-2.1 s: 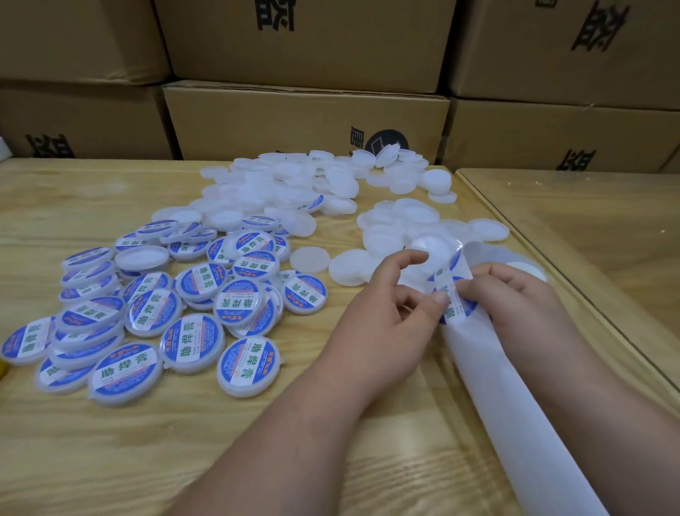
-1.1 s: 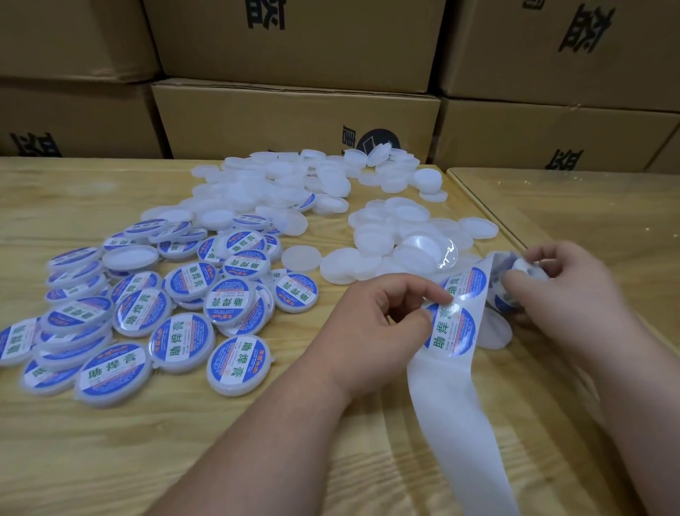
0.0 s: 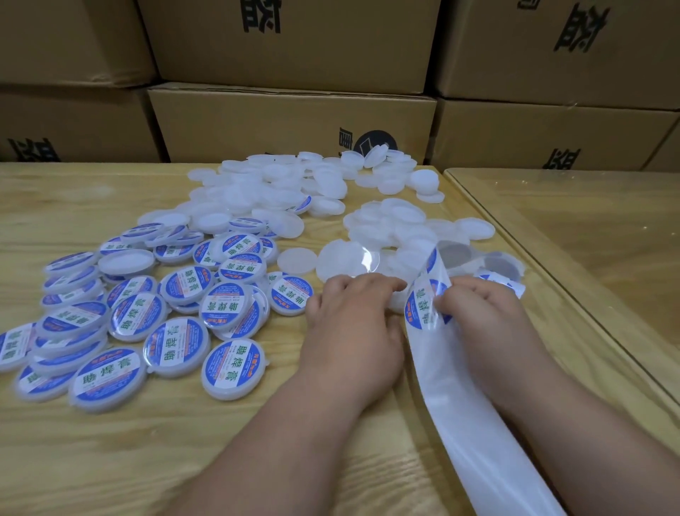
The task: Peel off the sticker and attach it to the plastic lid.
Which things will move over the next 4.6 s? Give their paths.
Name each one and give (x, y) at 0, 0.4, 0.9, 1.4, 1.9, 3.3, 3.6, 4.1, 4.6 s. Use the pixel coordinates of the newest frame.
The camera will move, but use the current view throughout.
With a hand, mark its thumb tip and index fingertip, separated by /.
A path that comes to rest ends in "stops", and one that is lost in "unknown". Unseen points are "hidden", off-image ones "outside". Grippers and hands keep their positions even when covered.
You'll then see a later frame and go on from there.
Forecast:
white sticker backing strip: (446, 367) (441, 381) (452, 375) (454, 373) (453, 371) (431, 367) stops
round white plastic lid: (397, 300) (383, 302) (360, 287) (396, 308) (394, 312) (362, 291) (363, 292) (373, 291) (386, 291)
round blue sticker: (425, 305) (426, 337) (420, 305) (429, 307) (435, 288) (436, 284) (418, 263) (377, 290) (388, 291)
round blue sticker: (432, 261) (431, 282) (419, 261) (441, 261) hidden hidden hidden hidden hidden
left hand: (396, 309)/(406, 277) (403, 305)/(392, 303) (375, 283)/(368, 278) (446, 321)/(437, 286) (432, 296)/(437, 291) (392, 277)/(413, 281) (355, 277)/(368, 254) (359, 253)/(397, 256) (379, 251)/(401, 260)
right hand: (438, 306)/(455, 325) (433, 342)/(444, 362) (422, 294)/(414, 311) (440, 301)/(426, 310) (449, 313)/(439, 311) (436, 288)/(437, 265) (439, 277)/(447, 251) (403, 293)/(421, 260) (407, 293)/(423, 261)

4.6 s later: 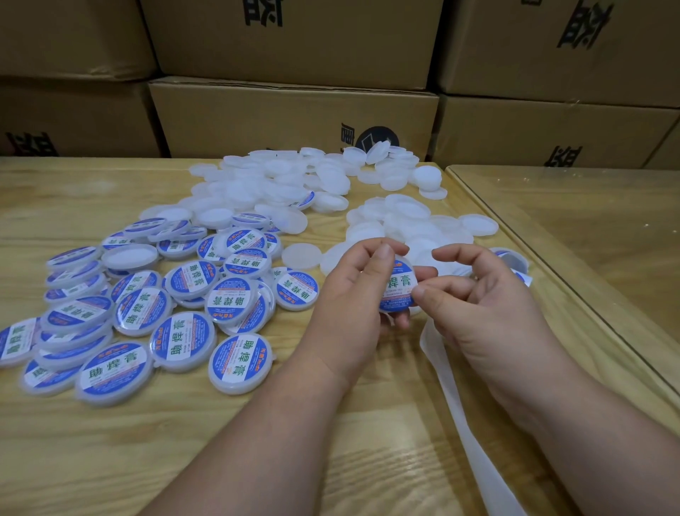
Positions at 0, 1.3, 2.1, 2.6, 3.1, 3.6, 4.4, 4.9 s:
white sticker backing strip: (440, 362) (437, 359) (441, 362) (450, 361) (464, 352) (436, 374) (446, 368) (442, 364)
round white plastic lid: (395, 285) (348, 256) (275, 250) (233, 242) stops
round blue sticker: (397, 285) (348, 256) (275, 249) (233, 241) stops
round white plastic lid: hidden (390, 305) (390, 305) (390, 305) (401, 296) (401, 294) (405, 296) (398, 291)
round blue sticker: hidden hidden (451, 307) (459, 299) (464, 293) (444, 298) (451, 290) (444, 287)
left hand: (386, 245)/(408, 255) (384, 237)/(372, 233) (308, 230)/(320, 228) (384, 260)/(381, 234) (413, 299)/(410, 260) (466, 314)/(438, 282) (453, 300)/(446, 283) (440, 290)/(438, 277)
right hand: (414, 288)/(430, 255) (469, 264)/(467, 253) (455, 290)/(479, 313) (469, 287)/(482, 305) (479, 277)/(484, 302) (443, 270)/(457, 308) (459, 293)/(468, 319) (450, 295)/(463, 328)

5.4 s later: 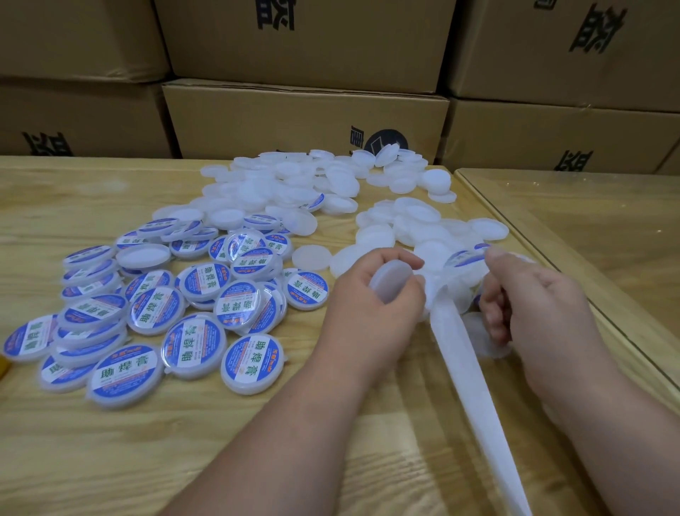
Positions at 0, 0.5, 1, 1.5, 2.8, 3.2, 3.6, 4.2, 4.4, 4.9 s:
white sticker backing strip: (459, 356) (459, 343) (442, 375) (442, 375) (442, 375) (442, 375) (435, 374) (435, 370) (441, 370) (466, 355)
round white plastic lid: (390, 281) (365, 269) (386, 276) (391, 282) (410, 289) (400, 276) (365, 267) (313, 245) (286, 265) (316, 286)
round blue sticker: (467, 257) (484, 258) (470, 268) (445, 254) (416, 291) (399, 276) (367, 266) (315, 244) hidden hidden
round blue sticker: hidden hidden hidden hidden hidden hidden (461, 283) (455, 283) (464, 281) (475, 283)
left hand: (422, 277)/(425, 263) (398, 261)/(401, 246) (412, 276)/(424, 265) (376, 268)/(395, 254) (415, 249)/(429, 260) (418, 268)/(417, 243) (367, 229)/(400, 249) (352, 235)/(356, 221) (334, 236)/(341, 224) (419, 308)/(420, 264)
right hand: (484, 252)/(496, 308) (515, 261)/(536, 250) (455, 283)/(464, 240) (462, 268)/(484, 233) (430, 287)/(451, 249) (457, 268)/(453, 246) (515, 270)/(499, 267) (469, 268)/(469, 317) (470, 286)/(475, 317) (493, 293)/(496, 309)

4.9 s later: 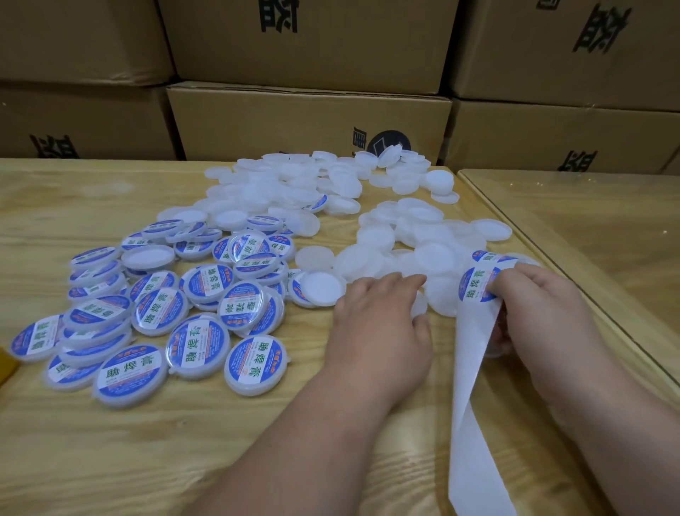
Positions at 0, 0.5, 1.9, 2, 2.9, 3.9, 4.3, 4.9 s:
white sticker backing strip: (469, 356) (484, 356) (450, 350) (439, 356) (469, 347) (473, 362) stops
round white plastic lid: (418, 304) (414, 305) (392, 290) (384, 286) (365, 278) (384, 302) (400, 289) (409, 295)
round blue sticker: (478, 284) (479, 291) (437, 279) (423, 275) (416, 262) (448, 261) (429, 282) (416, 293)
round blue sticker: (487, 257) (485, 267) hidden hidden (467, 266) (467, 292) stops
left hand: (422, 309)/(423, 265) (428, 317)/(437, 262) (422, 282)/(440, 269) (409, 276)/(430, 266) (390, 259)/(410, 249) (373, 284)/(388, 263) (390, 254)/(427, 250) (404, 278)/(438, 262)
right hand: (496, 294)/(499, 310) (491, 297)/(485, 309) (459, 297)/(453, 309) (467, 297)/(458, 306) (480, 285)/(487, 297) (470, 269)/(482, 257) (445, 283)/(460, 264) (436, 287)/(450, 271)

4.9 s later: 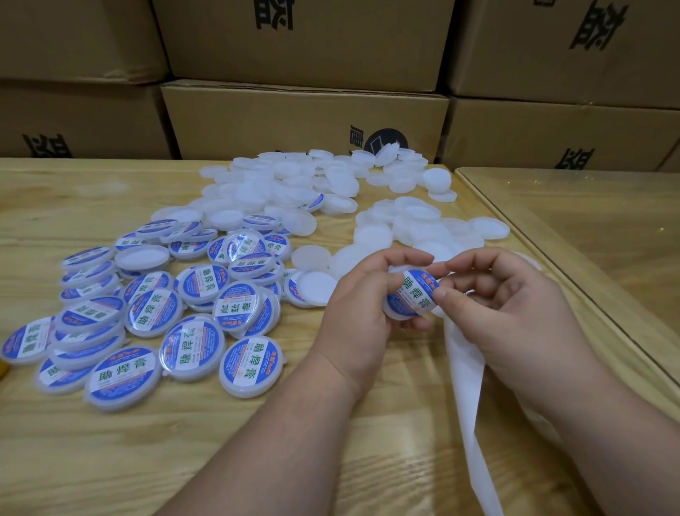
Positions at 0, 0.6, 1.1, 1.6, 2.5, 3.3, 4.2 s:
white sticker backing strip: (466, 367) (466, 367) (466, 367) (466, 367) (479, 357) (511, 371) (488, 387)
round white plastic lid: (405, 295) (409, 292) (395, 276) (372, 266) (303, 248) (312, 256) (312, 256)
round blue sticker: (412, 293) (413, 293) (396, 277) (373, 265) (303, 246) (312, 254) (312, 254)
round white plastic lid: (436, 299) (436, 299) (436, 299) (436, 299) (436, 299) (465, 340) (409, 295)
round blue sticker: (464, 292) (464, 292) (464, 292) (464, 292) (470, 295) (482, 294) (447, 302)
left hand: (401, 278)/(435, 262) (407, 292)/(437, 263) (412, 290)/(416, 249) (343, 225)/(390, 251) (287, 233)/(337, 232) (479, 353)/(463, 358) (464, 312)/(447, 277)
right hand: (432, 287)/(447, 270) (433, 288)/(444, 271) (448, 284)/(435, 281) (529, 262)/(504, 253) (507, 253)/(497, 295) (500, 288)/(508, 310) (443, 288)/(446, 305)

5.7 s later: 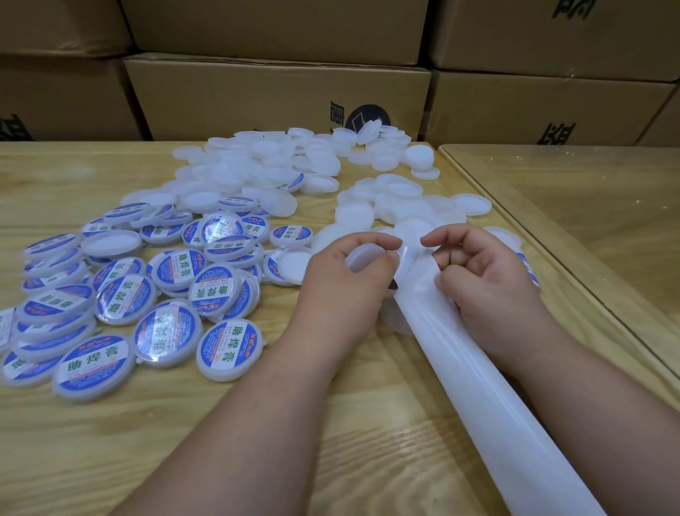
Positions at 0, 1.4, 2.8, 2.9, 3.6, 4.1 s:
round white plastic lid: (364, 259) (369, 269) (390, 265) (391, 266) (358, 253) (336, 223)
round blue sticker: (416, 249) (406, 245) (397, 266) (397, 267) (359, 253) (334, 221)
left hand: (393, 256)/(403, 243) (377, 234)/(400, 236) (396, 232)/(419, 231) (390, 227)/(416, 231) (374, 216)/(385, 223) (363, 221)/(371, 228)
right hand: (443, 281)/(419, 248) (428, 254)/(433, 232) (412, 263)/(425, 235) (412, 263)/(425, 235) (457, 241)/(451, 234) (464, 243)/(453, 239)

